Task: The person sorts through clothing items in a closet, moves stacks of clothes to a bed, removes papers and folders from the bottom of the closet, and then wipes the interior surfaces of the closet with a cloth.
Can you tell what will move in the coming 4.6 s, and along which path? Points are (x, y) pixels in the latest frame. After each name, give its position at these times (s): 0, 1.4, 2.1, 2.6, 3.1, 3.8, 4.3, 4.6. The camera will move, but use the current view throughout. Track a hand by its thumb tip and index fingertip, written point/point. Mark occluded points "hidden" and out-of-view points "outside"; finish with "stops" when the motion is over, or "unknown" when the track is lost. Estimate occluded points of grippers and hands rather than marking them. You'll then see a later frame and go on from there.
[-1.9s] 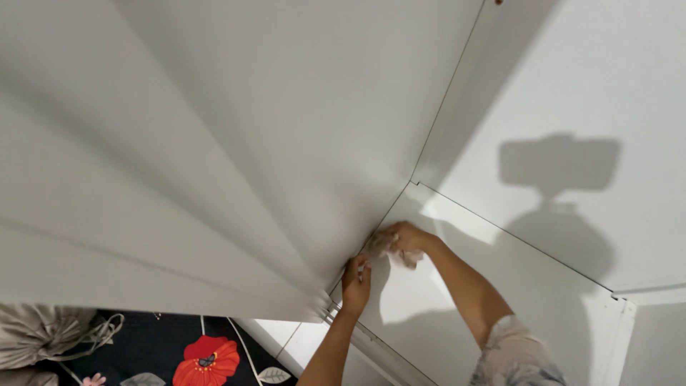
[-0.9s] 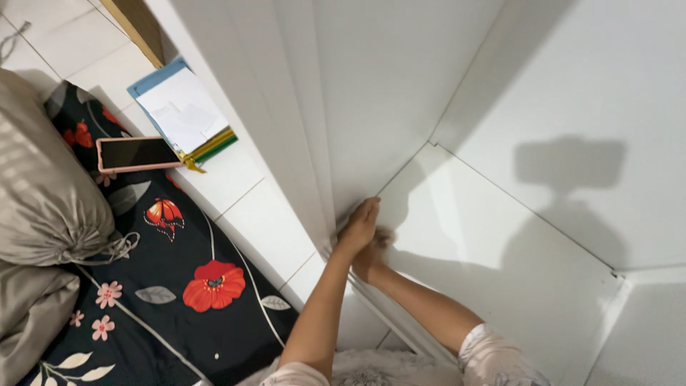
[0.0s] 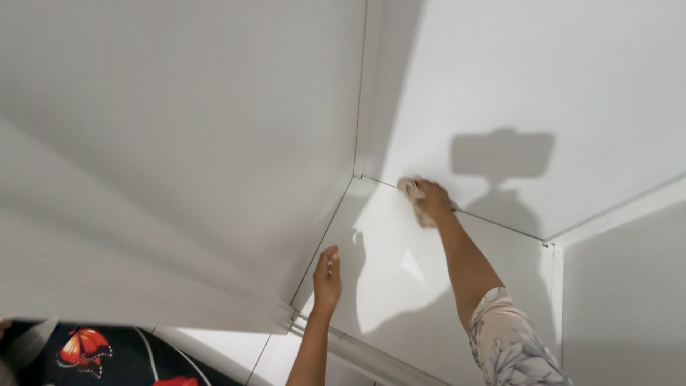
beige wiping cloth: (418, 199) (504, 258) (508, 288) (433, 355) (527, 382) outside (464, 346) (476, 314)
left hand: (335, 254)/(336, 247) (401, 266)/(403, 264) (421, 278)/(422, 277) (424, 293)/(428, 292) (430, 310)/(432, 306) (442, 305)/(447, 304) (403, 279)/(408, 276) (382, 282)/(385, 278)
right hand: (419, 198)/(420, 182) (486, 267)/(485, 247) (494, 303)/(507, 277) (442, 362)/(431, 331) (496, 380)/(506, 362) outside/(488, 379) (459, 357)/(466, 338) (454, 322)/(463, 311)

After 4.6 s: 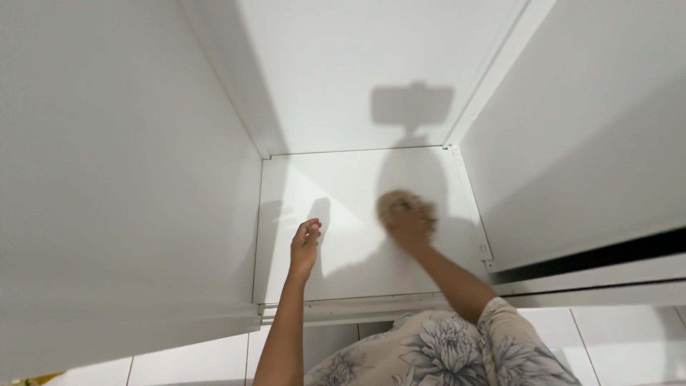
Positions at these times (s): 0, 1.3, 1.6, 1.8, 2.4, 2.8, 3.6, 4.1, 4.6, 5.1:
beige wiping cloth: (405, 211) (330, 327) (314, 218) (284, 255) (444, 170) (439, 161) (276, 162) (319, 303) (452, 222) (340, 249)
left hand: (316, 226)/(319, 222) (275, 259)/(277, 252) (268, 266)/(267, 256) (269, 268)/(266, 257) (327, 229)/(329, 222) (324, 218)/(327, 214) (269, 240)/(268, 234) (273, 240)/(275, 231) (350, 233)/(354, 229) (302, 240)/(307, 235)
right hand: (392, 227)/(396, 215) (329, 318)/(312, 317) (311, 238)/(301, 218) (302, 270)/(287, 254) (419, 174)/(434, 160) (418, 157)/(442, 144) (276, 187)/(261, 167) (310, 308)/(295, 300) (430, 229)/(437, 214) (332, 283)/(328, 257)

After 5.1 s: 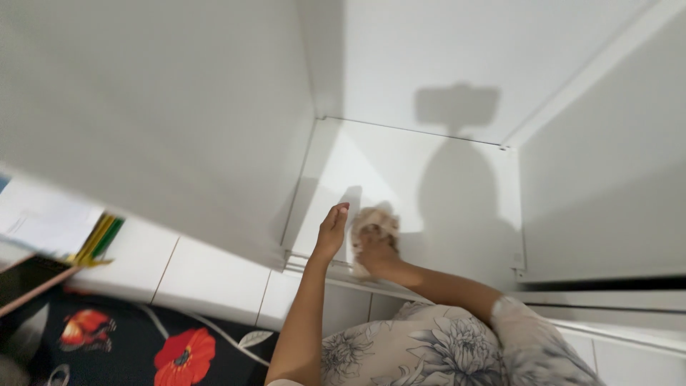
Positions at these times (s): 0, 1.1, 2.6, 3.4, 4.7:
beige wiping cloth: (375, 228) (502, 188) (359, 244) (331, 246) outside
left hand: (343, 209)/(347, 206) (376, 194)/(377, 191) (360, 197)/(357, 194) (330, 198)/(325, 197) outside
right hand: (359, 259)/(360, 233) (480, 193)/(495, 182) (352, 265)/(340, 244) (311, 247)/(308, 223) unknown

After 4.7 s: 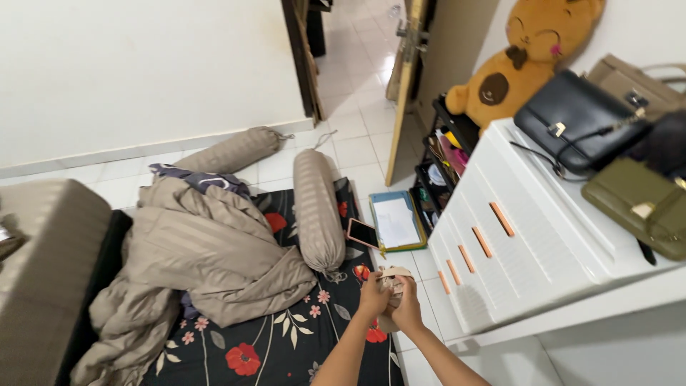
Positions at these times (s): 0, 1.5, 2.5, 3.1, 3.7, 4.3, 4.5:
beige wiping cloth: (393, 287) (466, 111) hidden hidden hidden hidden hidden
left hand: (392, 287)/(379, 271) (425, 142)/(424, 142) (284, 150)/(283, 150) (149, 254)/(148, 253) (7, 383)/(9, 379) outside outside
right hand: (382, 301)/(399, 275) (458, 119)/(470, 104) (320, 127)/(323, 114) (194, 205)/(192, 192) (72, 264)/(73, 251) (22, 234)/(28, 224) (11, 217)/(17, 208)

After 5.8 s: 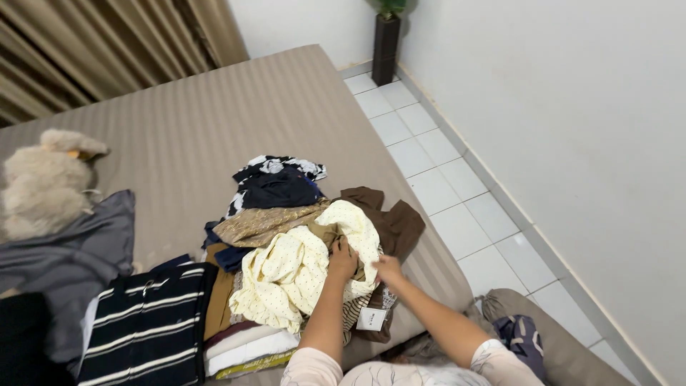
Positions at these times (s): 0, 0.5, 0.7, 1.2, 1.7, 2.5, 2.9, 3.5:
cream dotted garment: (298, 268) (296, 274) (298, 270) (261, 222) (239, 212) (295, 196) (271, 199) (324, 228)
left hand: (357, 252)/(342, 235) (349, 248)/(333, 238) (337, 243)/(334, 236) (324, 206)/(292, 194) (250, 198)/(239, 209) (310, 168)/(299, 165) (284, 207)/(265, 226) (297, 196)/(275, 198)
right hand: (367, 263)/(368, 261) (371, 239)/(364, 248) (358, 247)/(355, 246) (335, 141)/(319, 150) (315, 144)/(303, 152) (302, 165)/(295, 164) (278, 145)/(270, 155) (283, 198)/(268, 184)

